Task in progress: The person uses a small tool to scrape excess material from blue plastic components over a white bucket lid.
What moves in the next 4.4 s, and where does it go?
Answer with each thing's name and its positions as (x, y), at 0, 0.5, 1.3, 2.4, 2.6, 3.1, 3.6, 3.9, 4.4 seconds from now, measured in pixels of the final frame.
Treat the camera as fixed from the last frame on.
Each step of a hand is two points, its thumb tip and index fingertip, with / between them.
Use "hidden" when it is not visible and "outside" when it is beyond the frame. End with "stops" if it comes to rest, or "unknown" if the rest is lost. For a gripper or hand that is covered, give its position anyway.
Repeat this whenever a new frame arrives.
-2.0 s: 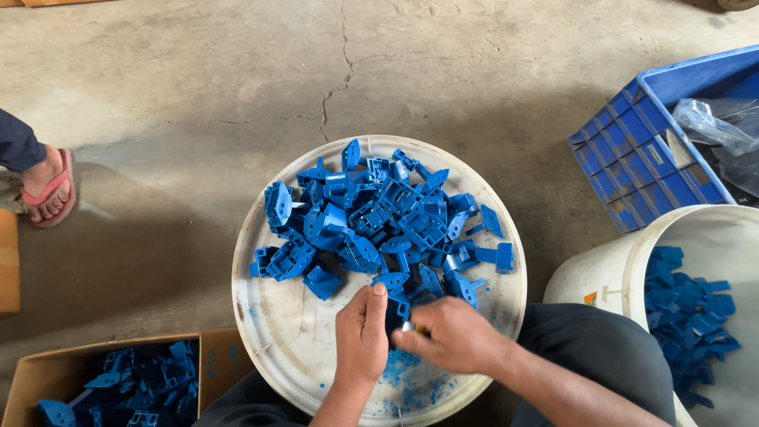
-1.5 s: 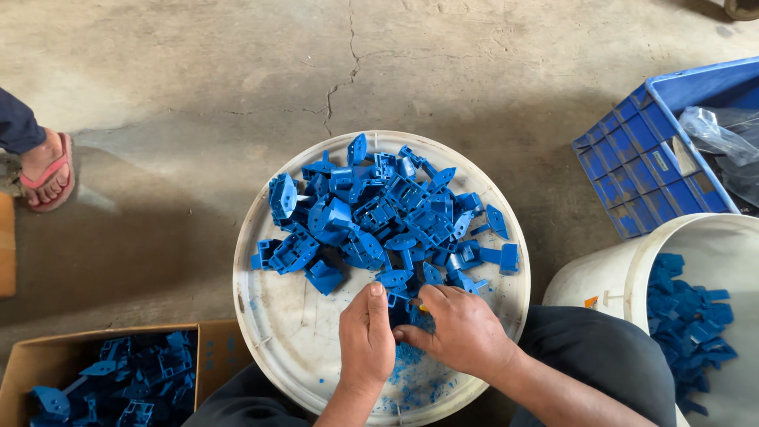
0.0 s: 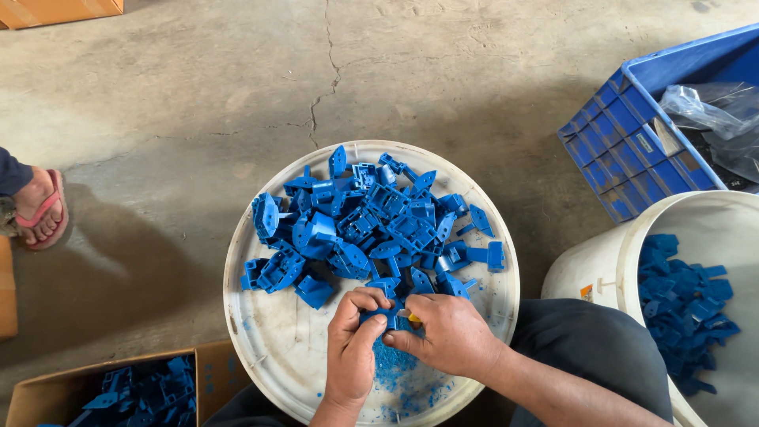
left hand: (381, 323)/(376, 313) (382, 321)/(378, 314) (368, 292)/(378, 313) (380, 295)/(383, 318) stops
right hand: (385, 343)/(417, 324) (387, 338)/(418, 326) (388, 377)/(405, 310) (384, 371)/(416, 325) stops

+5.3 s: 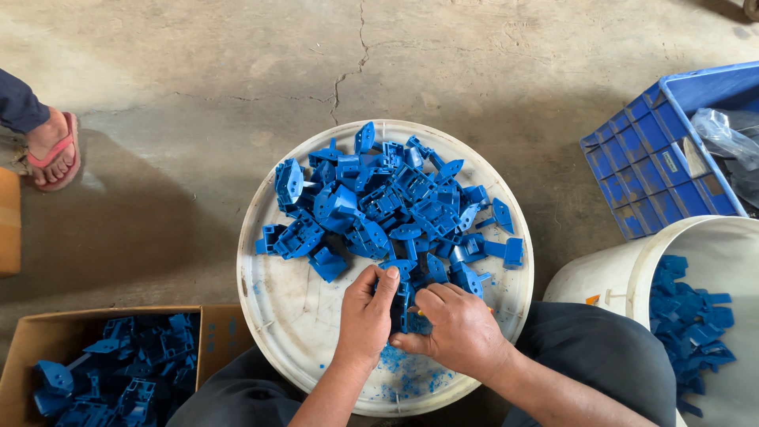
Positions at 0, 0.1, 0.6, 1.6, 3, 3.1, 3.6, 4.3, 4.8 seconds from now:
blue plastic component: (401, 306) (401, 306) (399, 304) (391, 295) stops
left hand: (393, 270)/(393, 296) (393, 270)/(392, 295) (389, 268)/(390, 294) (365, 277)/(373, 272) (378, 269)/(383, 283) (375, 266)/(380, 280) (359, 259)/(369, 276) (364, 259)/(373, 278) (366, 260)/(373, 280)
right hand: (391, 349)/(423, 316) (391, 350)/(423, 317) (391, 344)/(424, 323) (397, 318)/(427, 314) (406, 289)/(413, 291) (405, 304)/(413, 306) (385, 333)/(401, 296) stops

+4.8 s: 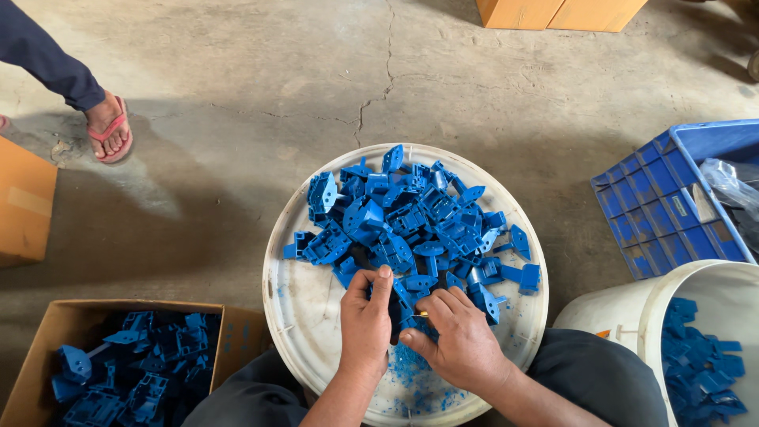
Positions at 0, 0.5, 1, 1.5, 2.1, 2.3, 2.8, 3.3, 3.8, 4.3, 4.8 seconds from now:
blue plastic component: (401, 307) (404, 314) (405, 315) (409, 298) (380, 298) (386, 303) (393, 314) (394, 313) (392, 309) stops
yellow-handled scraping knife: (425, 314) (425, 319) (427, 333) (442, 298) (420, 320) (410, 320) (402, 332) (407, 327) (408, 326) (406, 327) (408, 316)
left hand: (384, 269)/(389, 289) (394, 273)/(397, 292) (401, 275)/(399, 298) (390, 284)/(389, 277) (372, 268)/(374, 283) (379, 277)/(376, 287) (387, 289)/(383, 296) (386, 287)/(382, 295) (381, 282)/(379, 295) stops
right hand: (400, 337)/(420, 309) (398, 352)/(420, 311) (402, 356)/(434, 336) (421, 303)/(431, 307) (423, 329)/(413, 315) (418, 326)/(410, 329) (407, 339)/(401, 347) (408, 339)/(398, 340) (415, 342)/(409, 328) (414, 344)/(410, 326) (414, 337)/(411, 319)

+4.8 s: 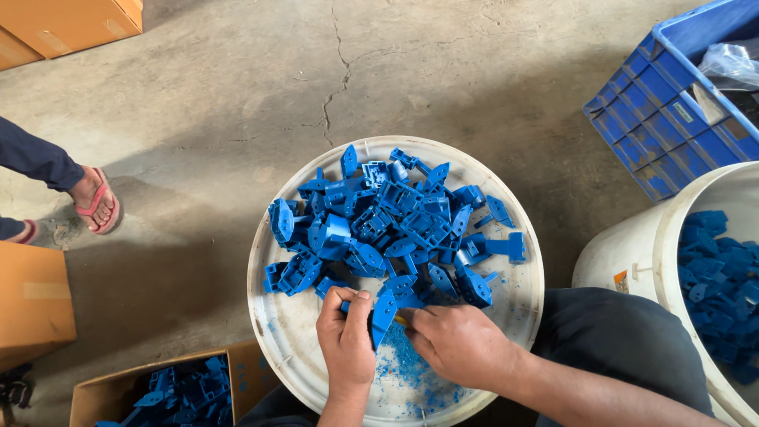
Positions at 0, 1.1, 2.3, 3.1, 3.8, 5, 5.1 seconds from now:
yellow-handled scraping knife: (401, 320) (405, 321) (399, 338) (400, 332) (427, 309) (413, 327) (411, 327)
left hand: (363, 294)/(364, 309) (361, 289)/(363, 289) (370, 298)/(365, 301) (368, 295)/(367, 299) (382, 307)/(377, 308) (411, 355)/(393, 303) (408, 356)/(394, 304)
right hand: (410, 340)/(405, 322) (410, 331)/(411, 328) (411, 352)/(406, 336) (411, 351)/(400, 330) (434, 326)/(440, 322) (425, 332)/(415, 319) (424, 332)/(413, 318)

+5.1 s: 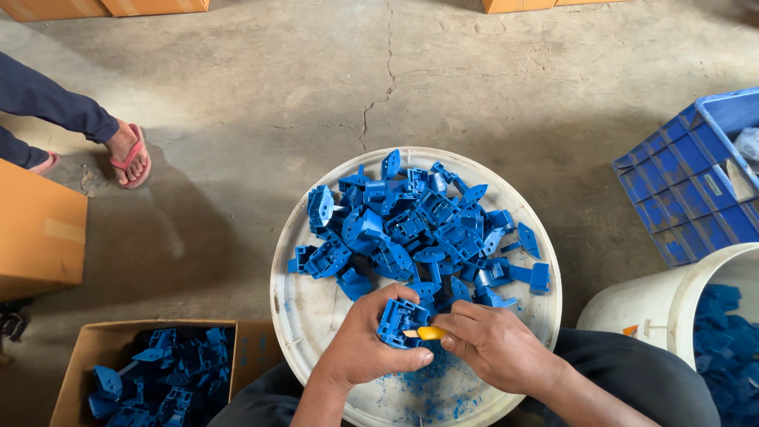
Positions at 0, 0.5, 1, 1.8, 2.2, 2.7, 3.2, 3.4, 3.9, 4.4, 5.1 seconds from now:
yellow-handled scraping knife: (431, 333) (430, 338) (426, 334) (425, 321) (425, 312) (436, 325) (433, 325) (432, 324) (428, 323) (433, 318) (433, 318)
left hand: (428, 360)/(419, 307) (426, 365)/(423, 319) (432, 355)/(422, 316) (442, 336)/(419, 304) (443, 326)/(416, 297) (436, 346)/(417, 301) (437, 345)/(416, 301) (435, 346)/(416, 303) (435, 338)/(415, 302) (427, 328)/(406, 289) (425, 332)/(417, 296)
right hand: (444, 341)/(434, 326) (440, 349)/(437, 331) (438, 346)/(435, 325) (444, 334)/(434, 313) (446, 329)/(434, 307) (445, 335)/(439, 321) (443, 335)/(437, 319) (442, 334)/(437, 320) (440, 333)/(435, 317) (443, 321)/(439, 317) (441, 323)/(442, 322)

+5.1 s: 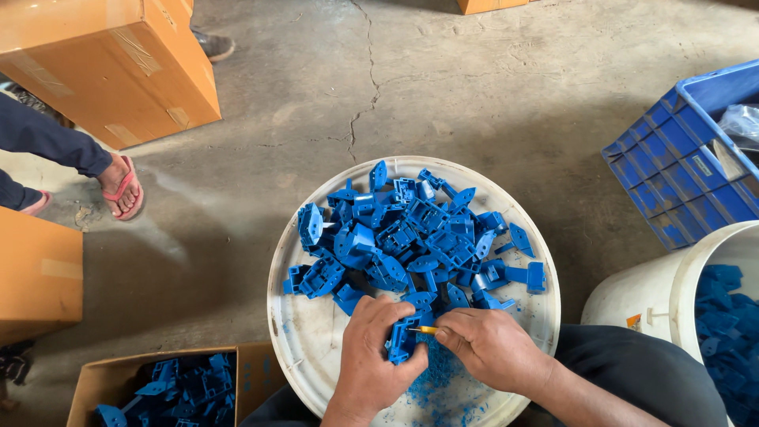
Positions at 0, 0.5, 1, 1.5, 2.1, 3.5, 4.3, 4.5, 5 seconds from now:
blue plastic component: (403, 339) (401, 333) (410, 333) (415, 332) (405, 321) (405, 332) (406, 333) (406, 338) (433, 305)
yellow-handled scraping knife: (429, 330) (425, 322) (430, 322) (428, 324) (435, 313) (433, 328) (430, 329) (429, 335) (474, 298)
left hand: (421, 345)/(409, 310) (435, 343)/(410, 310) (445, 338)/(409, 304) (444, 336)/(412, 306) (442, 334)/(411, 300) (440, 346)/(414, 309) (435, 344)/(411, 308) (432, 349)/(411, 311) (460, 338)/(445, 297)
right hand: (437, 334)/(439, 333) (438, 333)/(428, 306) (445, 327)/(442, 330) (446, 328)/(440, 332) (451, 328)/(438, 309) (446, 335)/(437, 317) (444, 335)/(434, 317) (439, 338)/(434, 332) (486, 304)/(479, 295)

